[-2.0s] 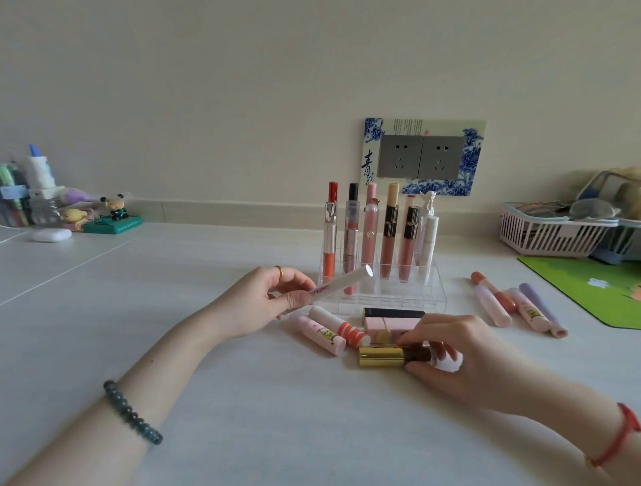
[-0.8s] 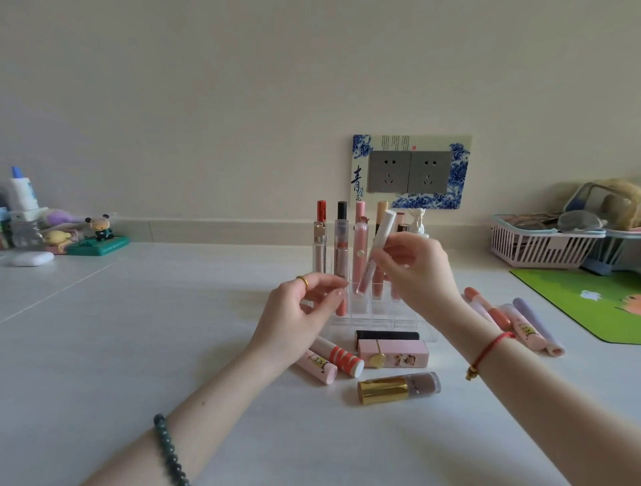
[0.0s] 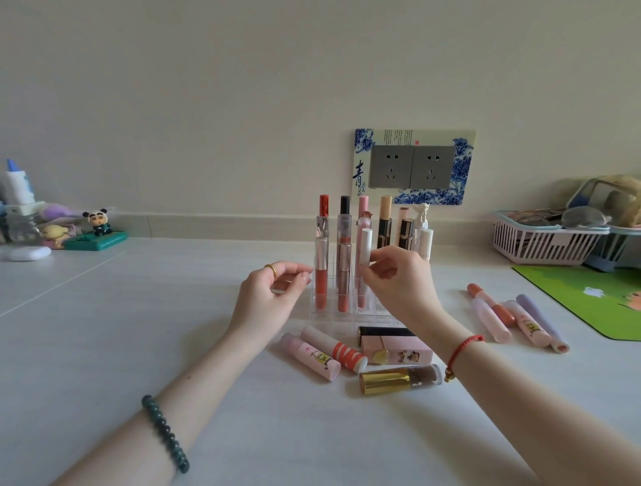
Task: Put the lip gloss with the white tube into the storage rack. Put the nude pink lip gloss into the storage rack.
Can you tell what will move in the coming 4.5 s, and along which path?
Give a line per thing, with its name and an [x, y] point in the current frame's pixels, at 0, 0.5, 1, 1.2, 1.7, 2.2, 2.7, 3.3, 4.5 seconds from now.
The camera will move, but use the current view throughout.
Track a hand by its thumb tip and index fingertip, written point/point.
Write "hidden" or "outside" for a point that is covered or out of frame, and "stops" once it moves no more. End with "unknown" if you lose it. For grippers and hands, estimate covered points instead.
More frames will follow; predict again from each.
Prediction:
nude pink rounded lip gloss: [491, 305] [491, 305] [491, 305] [491, 305] [491, 300] [445, 240] [389, 269] [387, 280] [385, 280]
left hand: [306, 272]/[314, 270] [313, 290]/[313, 276] [315, 298]/[311, 280] [314, 300]/[312, 283] [312, 297]/[314, 282] [315, 305]/[313, 285] [315, 305]/[313, 281] stops
right hand: [361, 265]/[360, 256] [363, 269]/[364, 260] [499, 260]/[498, 252] [492, 289]/[500, 287] [471, 280]/[502, 303] [444, 235]/[437, 243] [386, 258]/[386, 257] [386, 265]/[387, 263] [382, 267]/[389, 268]

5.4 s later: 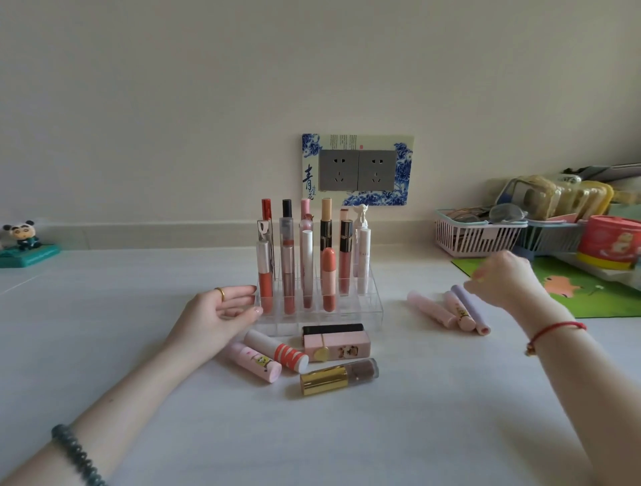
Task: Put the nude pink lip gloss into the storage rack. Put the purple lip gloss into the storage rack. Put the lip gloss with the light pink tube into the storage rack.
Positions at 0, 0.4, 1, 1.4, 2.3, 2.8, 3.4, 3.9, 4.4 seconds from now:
purple lip gloss: [471, 310] [470, 310] [413, 232] [348, 258] [347, 275] stops
light pink frosted lip gloss: [432, 310] [432, 310] [432, 310] [432, 310] [432, 310] [432, 310] [422, 301] [385, 256] [369, 275]
right hand: [467, 280]/[478, 287] [459, 300]/[489, 317] [413, 236]/[411, 238] [350, 262]/[348, 261] [345, 277]/[347, 276] [420, 255]/[421, 257] [406, 286]/[439, 317] [380, 256]/[380, 254] [365, 271]/[365, 274]

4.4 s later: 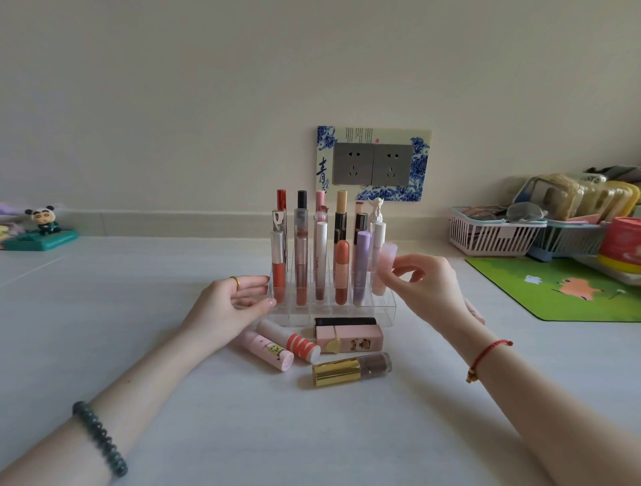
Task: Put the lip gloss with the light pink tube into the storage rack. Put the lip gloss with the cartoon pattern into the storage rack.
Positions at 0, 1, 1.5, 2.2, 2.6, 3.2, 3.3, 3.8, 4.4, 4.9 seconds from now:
light pink frosted lip gloss: [384, 269] [378, 281] stops
pink cartoon pattern lip gloss: [265, 349] [265, 349] [265, 349] [262, 347] [248, 262] [273, 276] [272, 278] [274, 293] [268, 292] [268, 292]
left hand: [273, 302]/[269, 275] [274, 302]/[270, 276] [260, 292]/[263, 283] [253, 355]/[254, 338] [242, 257]/[233, 233] [278, 267]/[273, 245] [279, 269]/[275, 249] [282, 284]/[276, 262] [290, 291]/[292, 275] [284, 349]/[296, 320]
right hand: [379, 264]/[379, 268] [373, 274]/[383, 277] [384, 268]/[397, 261] [388, 268]/[393, 259] [382, 270]/[389, 261] stops

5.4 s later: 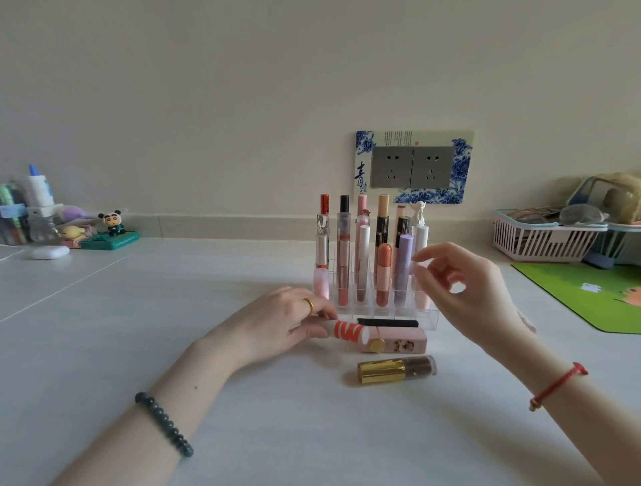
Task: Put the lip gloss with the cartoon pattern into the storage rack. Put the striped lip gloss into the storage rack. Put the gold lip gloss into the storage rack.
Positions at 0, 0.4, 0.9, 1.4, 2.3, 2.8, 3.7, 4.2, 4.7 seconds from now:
orange and white striped lip gloss: [339, 329] [350, 299] [348, 252] [339, 286] [344, 294] stops
gold capped lip gloss: [397, 370] [397, 370] [397, 370] [397, 370] [397, 370] [397, 370] [373, 267] [364, 292] [364, 296]
left hand: [331, 326]/[338, 313] [344, 305]/[351, 290] [295, 270]/[295, 247] [315, 309]/[314, 287] [316, 308]/[313, 285] [345, 316]/[338, 321] [306, 266]/[306, 258] [333, 294]/[312, 274] [335, 308]/[315, 277]
right hand: [413, 271]/[409, 263] [339, 304]/[332, 286] [343, 256]/[345, 249] [336, 282]/[338, 280] [350, 279]/[355, 268] [389, 372]/[377, 352] [369, 269]/[372, 258] [358, 284]/[361, 276] [358, 288]/[364, 280]

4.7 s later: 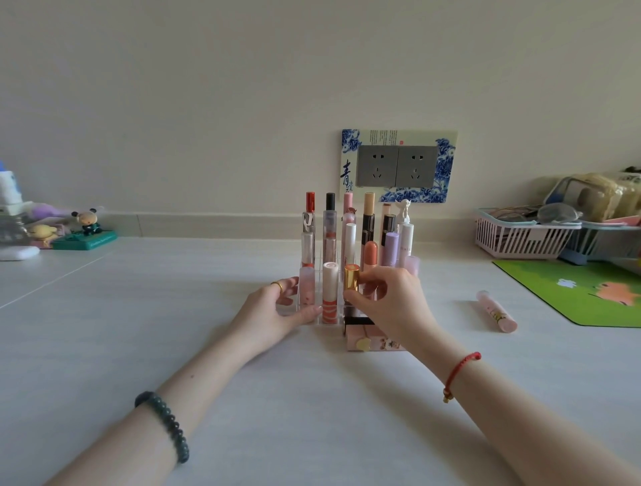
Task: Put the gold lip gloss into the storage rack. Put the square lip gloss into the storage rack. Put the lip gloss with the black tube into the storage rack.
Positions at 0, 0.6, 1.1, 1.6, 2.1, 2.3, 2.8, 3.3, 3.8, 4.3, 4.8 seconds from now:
square pink lip gloss: [378, 338] [379, 338] [374, 331] [373, 295] [384, 267] [379, 274] [372, 292] stops
black tube lip gloss: [364, 321] [364, 321] [364, 321] [364, 321] [364, 321] [364, 321] [364, 321] [364, 321] [374, 328] [374, 332] [371, 309]
left hand: [321, 307]/[301, 275] [345, 328]/[344, 319] [362, 344]/[373, 319] [362, 318]/[362, 301] [306, 269]/[302, 243] [314, 284]/[288, 246] [321, 310]/[298, 270] [316, 311]/[299, 272] [312, 308]/[298, 280] [349, 329]/[347, 315] [360, 326]/[370, 315]
right hand: [344, 286]/[350, 278] [362, 340]/[354, 319] [366, 336]/[355, 331] [361, 305]/[359, 275] [382, 262]/[387, 231] [378, 268]/[383, 240] [369, 288]/[367, 261] [370, 276]/[372, 256] [381, 331]/[376, 310] [381, 330]/[382, 328] [365, 307]/[359, 281]

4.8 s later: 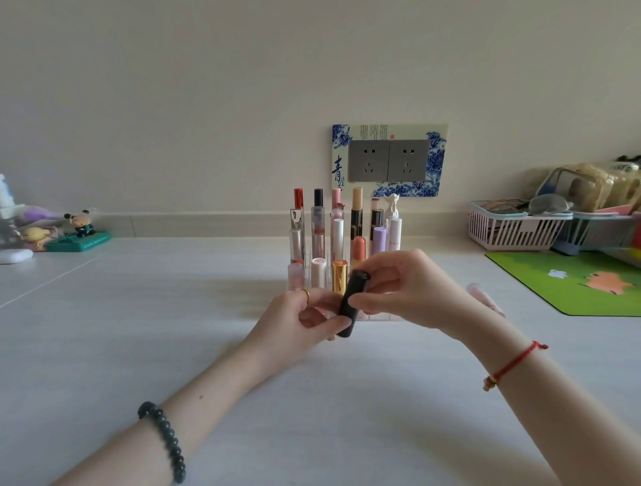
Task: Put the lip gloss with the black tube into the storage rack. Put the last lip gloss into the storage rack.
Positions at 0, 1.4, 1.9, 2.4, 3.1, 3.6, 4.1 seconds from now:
black tube lip gloss: [352, 304] [378, 288] stops
pink lip gloss with yellow print: [486, 301] [486, 301] [486, 301] [486, 301] [479, 292] [416, 262] [405, 274]
left hand: [347, 320]/[356, 310] [305, 307]/[288, 276] stops
right hand: [350, 301]/[344, 276] [372, 281]/[374, 263] [375, 282]/[376, 260] [448, 203]/[447, 195] [471, 278]/[485, 287] [408, 252]/[421, 230] [395, 263]/[407, 249]

